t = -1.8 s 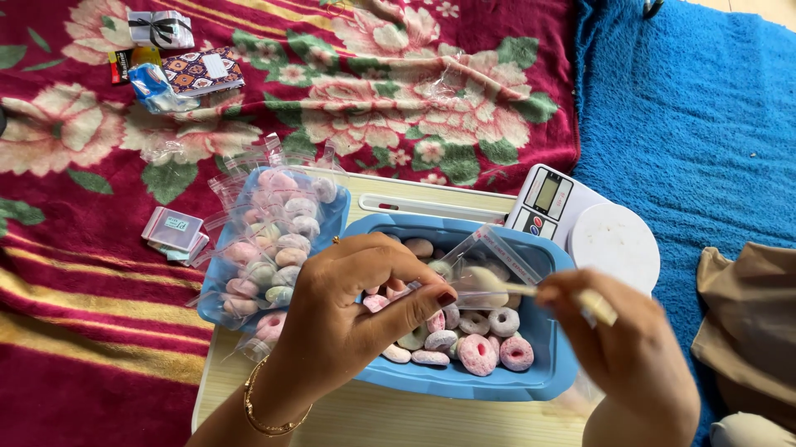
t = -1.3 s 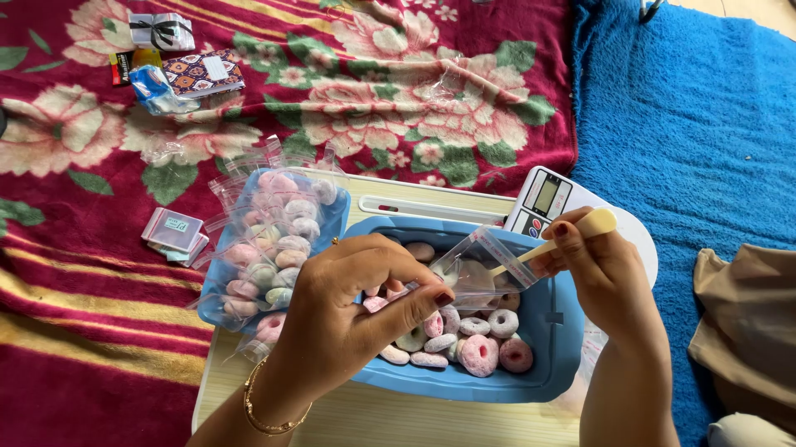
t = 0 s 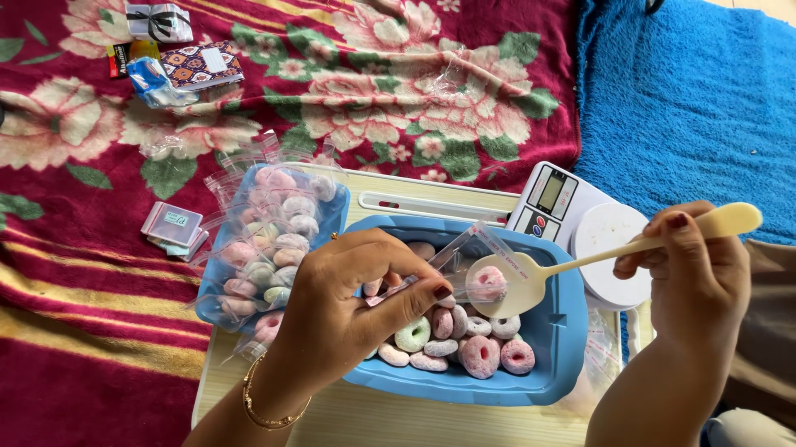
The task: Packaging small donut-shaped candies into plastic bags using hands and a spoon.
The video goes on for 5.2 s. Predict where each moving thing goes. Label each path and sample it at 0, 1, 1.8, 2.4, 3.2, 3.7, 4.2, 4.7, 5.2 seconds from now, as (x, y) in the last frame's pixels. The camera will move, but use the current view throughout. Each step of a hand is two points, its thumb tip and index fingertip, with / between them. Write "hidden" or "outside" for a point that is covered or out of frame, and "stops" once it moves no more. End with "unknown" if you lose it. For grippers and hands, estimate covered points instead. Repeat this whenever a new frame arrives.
cream plastic spoon: (597, 257) (643, 243) (642, 261) (624, 266) (578, 273) (542, 251) (550, 266) (587, 260) (630, 290)
clear zip bag: (458, 263) (476, 287) (469, 281) (467, 295) (424, 245) (431, 247) (432, 245) (428, 245) (453, 285)
pink ring candy: (486, 284) (530, 227) (538, 254) (497, 260) (462, 296) (440, 284) (425, 294) (425, 294) hidden
peach ring candy: hidden hidden hidden hidden hidden hidden hidden (468, 295) (496, 259)
left hand: (441, 287)/(429, 288) (453, 310)/(441, 307) (450, 299)/(433, 300) (462, 305)/(450, 314) (406, 248)/(417, 255) (413, 260)/(417, 256) (413, 259)/(415, 251) (412, 260)/(413, 250) (460, 288)/(467, 274)
right hand: (678, 217)/(655, 233) (784, 238)/(757, 241) (792, 250)/(770, 251) (779, 261)/(735, 259) (634, 232)/(616, 253) (597, 219)/(578, 232) (595, 257)/(574, 255) (675, 225)/(652, 232) (787, 308)/(742, 323)

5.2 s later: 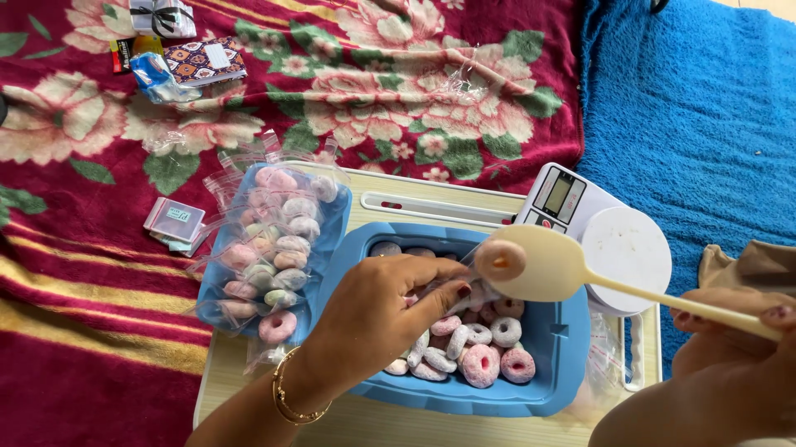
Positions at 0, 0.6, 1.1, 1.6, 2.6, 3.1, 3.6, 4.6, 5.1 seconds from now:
cream plastic spoon: (634, 292) (633, 288) (630, 301) (613, 295) (587, 263) (531, 260) (499, 269) stops
clear zip bag: (458, 286) (445, 282) (442, 271) (446, 276) (417, 231) (385, 214) (393, 240) (236, 330) (262, 315)
peach ring candy: (500, 260) (472, 277) (449, 269) (444, 279) (390, 246) (382, 247) (370, 268) (232, 329) hidden
left hand: (465, 290)/(471, 275) (467, 310)/(501, 267) (453, 292)/(473, 243) (449, 303)/(471, 240) (404, 254)/(422, 207) (384, 254)/(396, 179) (384, 278)/(396, 184) outside outside
right hand: (794, 313)/(749, 326) outside/(714, 321) outside/(719, 333) (787, 364)/(754, 336) (651, 256)/(641, 257) (578, 234)/(588, 213) (482, 293)/(504, 142) (258, 329)/(252, 322) (298, 310)/(286, 321)

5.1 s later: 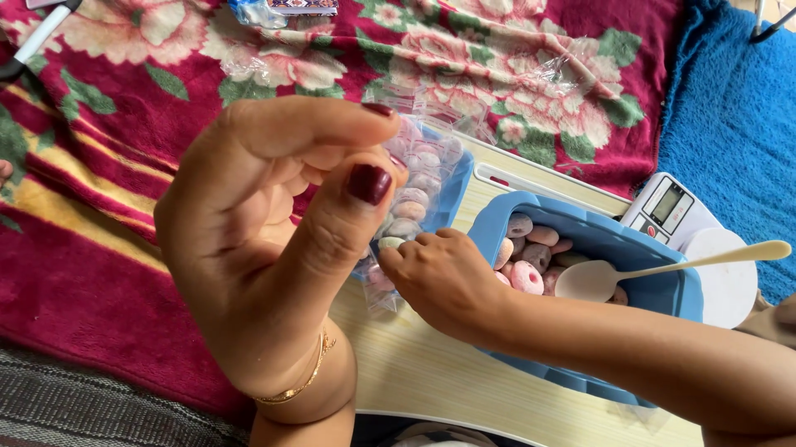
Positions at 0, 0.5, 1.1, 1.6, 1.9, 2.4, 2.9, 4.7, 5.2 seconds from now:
left hand: (363, 169)/(364, 130) (379, 171)/(375, 136) (387, 183)/(383, 138) (393, 177)/(391, 138) (398, 178)/(396, 138) (390, 184)/(388, 144) (394, 183)/(392, 143) (563, 212)/(547, 190) (635, 284)/(633, 266)
right hand: (418, 265)/(408, 274) (389, 346)/(382, 282) (412, 243)/(409, 240) (401, 244)/(411, 214) (385, 344)/(392, 245) (399, 240)/(401, 245) (381, 235)/(399, 225) outside (645, 358)/(653, 342)

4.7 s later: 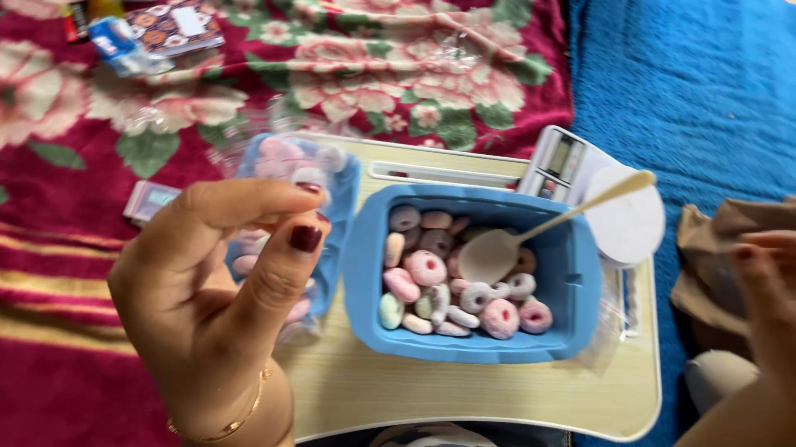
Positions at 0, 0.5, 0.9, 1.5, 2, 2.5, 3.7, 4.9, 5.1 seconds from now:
clear zip bag: hidden hidden (593, 303) (601, 305) (670, 229) (525, 265) (503, 225) (517, 249) (508, 247)
left hand: (304, 227)/(297, 205) (441, 265)/(437, 247) (434, 267)/(431, 253) (453, 283)/(453, 266) (475, 287)/(483, 255) (507, 275)/(510, 264) (484, 251)/(469, 256) (505, 285)/(511, 248) (506, 281)/(513, 256)
right hand: (730, 252)/(736, 245) (570, 307)/(577, 288) (584, 306)/(586, 296) (613, 308)/(611, 306) (669, 263)/(694, 255) (519, 287)/(527, 274) (708, 222)/(728, 193) (573, 299)/(560, 295) (562, 274)/(550, 270)

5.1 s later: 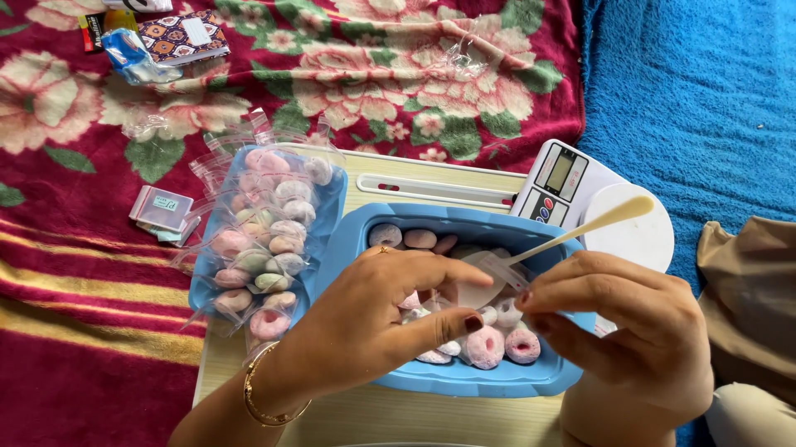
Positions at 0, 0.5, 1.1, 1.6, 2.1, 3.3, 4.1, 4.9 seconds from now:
cream plastic spoon: (547, 245) (547, 245) (547, 245) (550, 281) (516, 285) (520, 273) (507, 270) (549, 284)
clear zip bag: (485, 281) (496, 276) (403, 206) (420, 225) (421, 229) (425, 229) stops
left hand: (476, 320)/(490, 290) (461, 294)/(448, 320) (358, 218)/(371, 225) (383, 244)/(390, 249) (389, 259)/(391, 262) (385, 259)/(393, 259) (391, 263)/(395, 268) (386, 261)/(392, 267)
right hand: (541, 314)/(530, 308) (569, 263)/(585, 238) (627, 205)/(643, 167) (577, 277)/(556, 252) (536, 333)/(526, 310) (546, 324)/(521, 295) (528, 296)/(506, 285) (569, 302)/(543, 294)

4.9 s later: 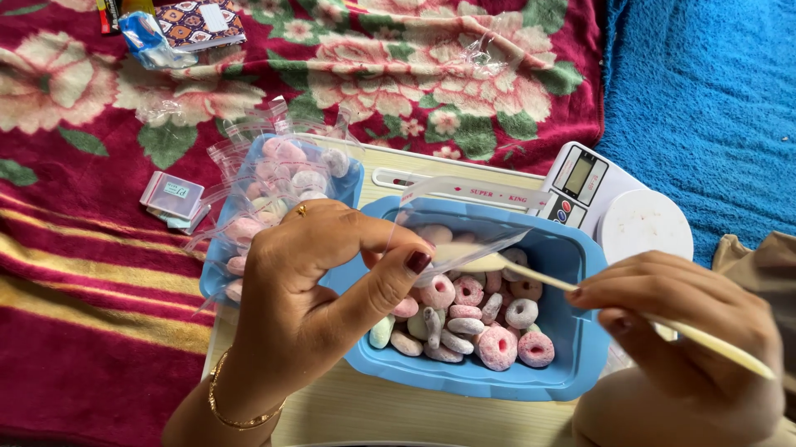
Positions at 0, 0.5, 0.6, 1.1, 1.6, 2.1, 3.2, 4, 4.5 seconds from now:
cream plastic spoon: (578, 291) (585, 268) (583, 283) (552, 246) (541, 242) (667, 283) (651, 241) (664, 255) (665, 256)
clear zip bag: (465, 227) (458, 225) (458, 226) (461, 228) (460, 221) (455, 214) (473, 255) (499, 283) (508, 285)
pink ring candy: (437, 291) (437, 291) (437, 291) (437, 291) (442, 289) (556, 314) (514, 221) (547, 238) (556, 241)
left hand: (419, 259)/(422, 265) (418, 257)/(419, 265) (419, 257)/(421, 262) (421, 259)/(424, 262) (420, 253)/(421, 254) (426, 239)/(419, 250) (467, 267)/(459, 264) (489, 280)/(504, 276) (485, 293)/(502, 246)
right hand: (604, 311)/(574, 301) (643, 281)/(601, 277) (629, 287)/(592, 287) (600, 217)/(569, 232) (594, 201)/(560, 224) outside/(780, 280) outside/(781, 261) outside/(793, 285) outside

